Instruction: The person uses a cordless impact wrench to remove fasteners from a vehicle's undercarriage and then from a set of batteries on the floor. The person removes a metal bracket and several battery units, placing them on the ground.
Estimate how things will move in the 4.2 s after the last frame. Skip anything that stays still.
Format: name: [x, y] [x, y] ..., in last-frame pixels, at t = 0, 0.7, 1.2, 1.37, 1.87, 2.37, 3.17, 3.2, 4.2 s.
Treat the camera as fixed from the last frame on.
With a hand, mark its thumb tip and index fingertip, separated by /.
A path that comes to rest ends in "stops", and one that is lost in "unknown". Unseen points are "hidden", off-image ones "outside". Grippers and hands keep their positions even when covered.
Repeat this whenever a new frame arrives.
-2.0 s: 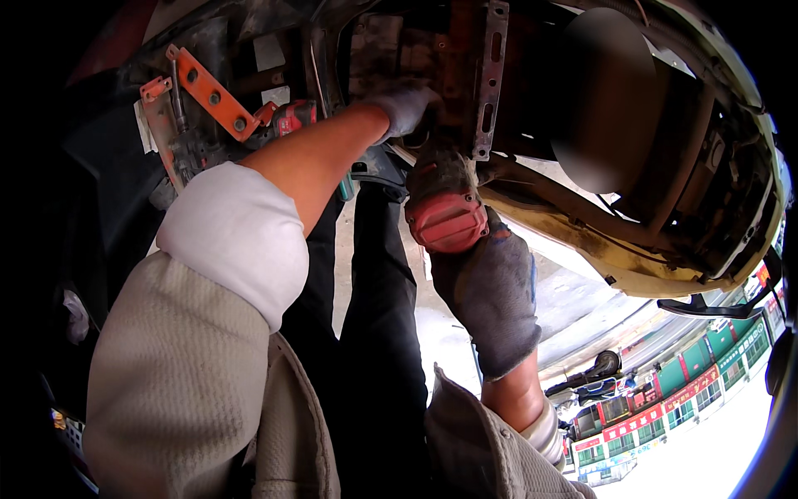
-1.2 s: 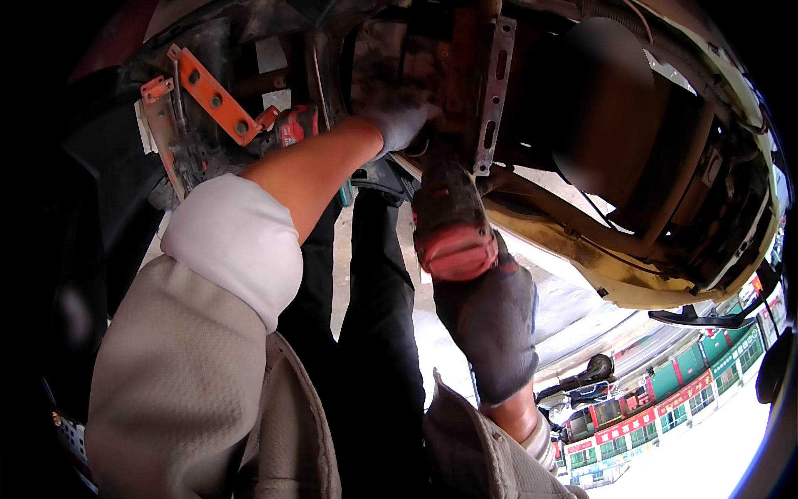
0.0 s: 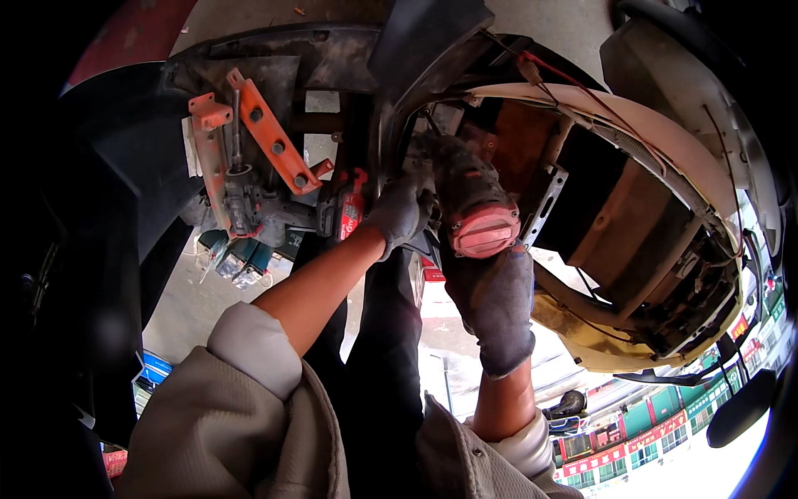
red and black cordless impact wrench: [474, 206] [476, 179] [469, 178] [480, 146] [471, 133] [494, 123] [497, 135] [497, 132] [487, 172]
left hand: [423, 177]/[436, 185] [428, 182]/[433, 175] [447, 185]/[453, 180] [444, 187]/[447, 181] [458, 190]/[457, 187] [419, 215]/[429, 210] [224, 261]/[225, 255] [226, 259]/[226, 255] [435, 137]/[430, 129]
right hand: [451, 242]/[464, 216] [454, 233]/[453, 209] [484, 203]/[500, 177] [482, 184]/[486, 172] [503, 179]/[508, 166] [499, 171]/[478, 146] [498, 181]/[490, 146] [498, 181]/[490, 145] [508, 222]/[511, 190]

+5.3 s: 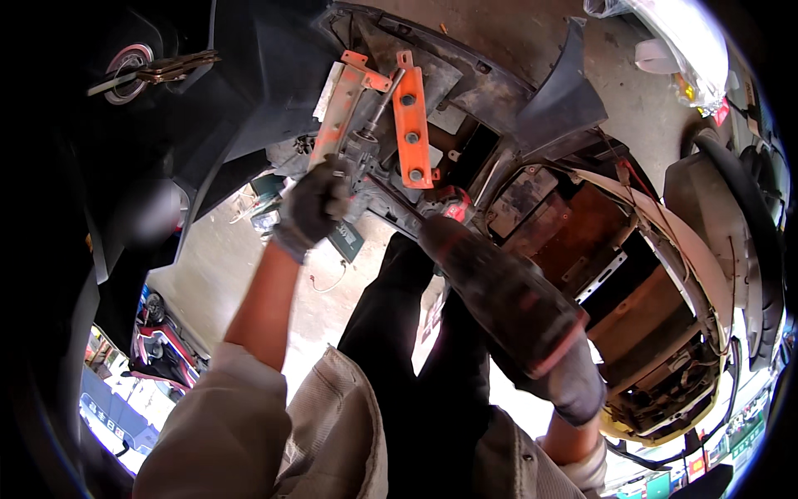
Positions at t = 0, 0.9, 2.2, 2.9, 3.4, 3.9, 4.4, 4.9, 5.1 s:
red and black cordless impact wrench: [505, 299] [374, 187] stops
dusty teal battery: [539, 225] [551, 220] [551, 203] [665, 350] [365, 321] [309, 173] [296, 200] stops
left hand: [330, 168]/[350, 169] [532, 253]/[526, 241] [520, 231]/[524, 224] [321, 284]/[322, 280] [354, 294]/[361, 287] [354, 320]/[354, 310] [369, 315]/[378, 310] [470, 288]/[479, 274] [486, 209]/[500, 201]
right hand: [502, 351]/[502, 315] [632, 277]/[631, 271] [531, 234]/[540, 221] [674, 394]/[707, 373] [407, 335]/[423, 307] [310, 167]/[317, 162] [357, 283]/[359, 273] [599, 263]/[587, 249] [541, 184]/[536, 172]

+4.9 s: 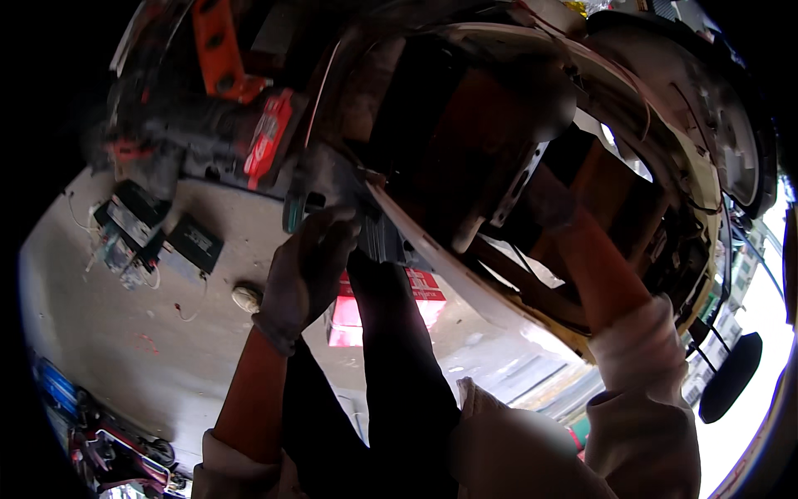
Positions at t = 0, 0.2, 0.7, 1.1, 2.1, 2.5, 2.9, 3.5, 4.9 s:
dusty teal battery: [364, 94] [364, 94] [358, 99] [400, 84] [461, 122] [616, 267] [256, 455] [158, 313] [140, 293]
left hand: [339, 239]/[347, 216] [324, 105]/[346, 95] [316, 43]/[308, 69] [377, 84]/[358, 60] [339, 203]/[347, 174] [235, 314]/[249, 290] [252, 332]/[260, 322] [239, 353]/[248, 340] [171, 298]/[177, 301]
right hand: [517, 149]/[492, 140] [404, 89]/[396, 81] [360, 71]/[371, 73] [410, 88]/[423, 73] [548, 120]/[525, 116] [435, 337]/[437, 293] [275, 378]/[277, 315] [151, 311]/[139, 294] [415, 99]/[404, 111]

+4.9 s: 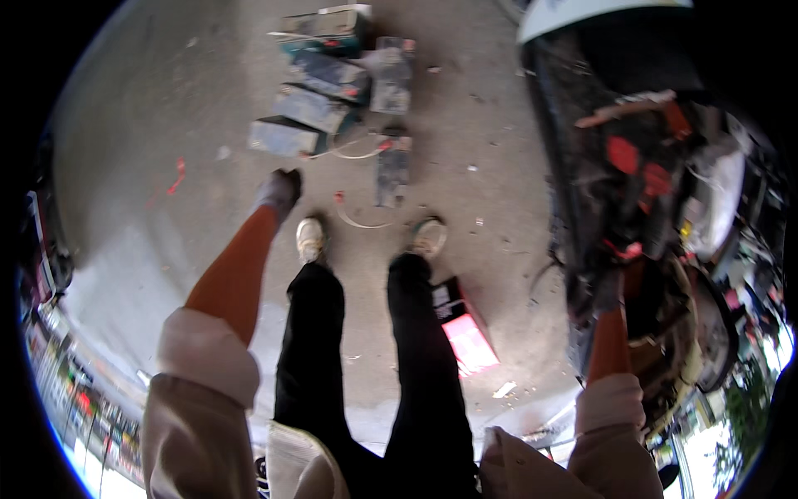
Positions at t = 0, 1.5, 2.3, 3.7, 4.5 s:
long screwdriver with green handle: hidden [300, 228] [311, 249] [353, 168] [289, 74]
left hand: [302, 176]/[299, 185] [310, 164]/[295, 144] [304, 157]/[290, 147] [335, 108]/[331, 107] [280, 46]/[295, 22]
right hand: [609, 250]/[600, 249] [296, 237]/[293, 246] [316, 266]/[314, 266] [353, 182]/[344, 190] [292, 89]/[300, 91]

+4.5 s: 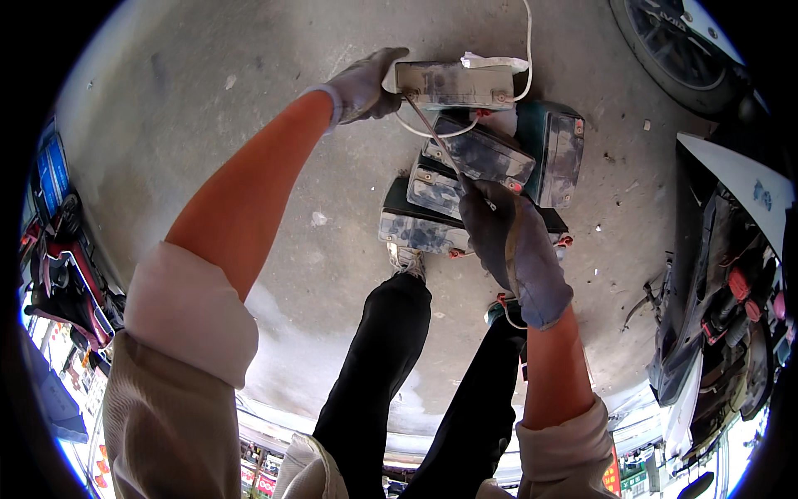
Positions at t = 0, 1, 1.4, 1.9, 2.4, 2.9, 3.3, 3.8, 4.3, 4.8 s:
long screwdriver with green handle: [459, 177] [464, 184] [448, 195] [519, 152] [527, 210] [529, 219] [526, 199] [522, 194] [542, 186] [544, 201]
left hand: [397, 98]/[406, 57] [419, 91]/[416, 72] [409, 84]/[406, 65] [420, 111]/[412, 73] [462, 93]/[445, 68] [472, 61]/[457, 39] [485, 66]/[471, 32] [492, 99]/[498, 93] [495, 108]/[498, 109] [494, 89]/[492, 92]
right hand: [468, 202]/[469, 194] [486, 210]/[485, 205] [459, 227]/[463, 213] [520, 196]/[520, 177] [532, 235]/[516, 237] [538, 243]/[515, 241] [538, 222]/[511, 225] [532, 213]/[506, 221] [552, 209]/[535, 228] [558, 231]/[540, 248]

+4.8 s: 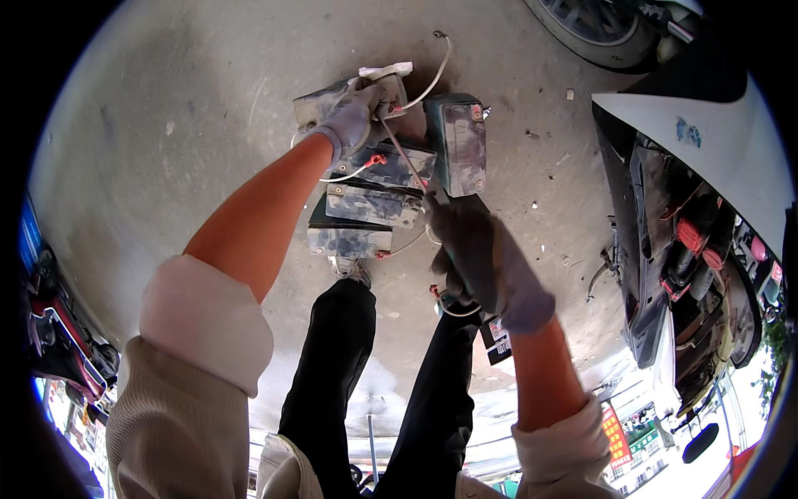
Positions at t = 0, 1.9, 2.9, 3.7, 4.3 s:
red and black cordless impact wrench: [683, 252] [683, 252] [428, 184] [449, 175] [475, 185]
teal battery with white foam strip and cables: [349, 102] [358, 97] [319, 87] [319, 98] [316, 103]
long screwdriver with green handle: [428, 193] [597, 350] hidden hidden hidden
left hand: [389, 95]/[387, 99] [349, 117]/[341, 74] [348, 91]/[352, 67] [359, 107]/[365, 83] [369, 109]/[374, 88]
right hand: [444, 219]/[435, 238] [575, 400]/[587, 389] [468, 202]/[425, 180] [367, 177]/[386, 177] [367, 186]/[372, 192]

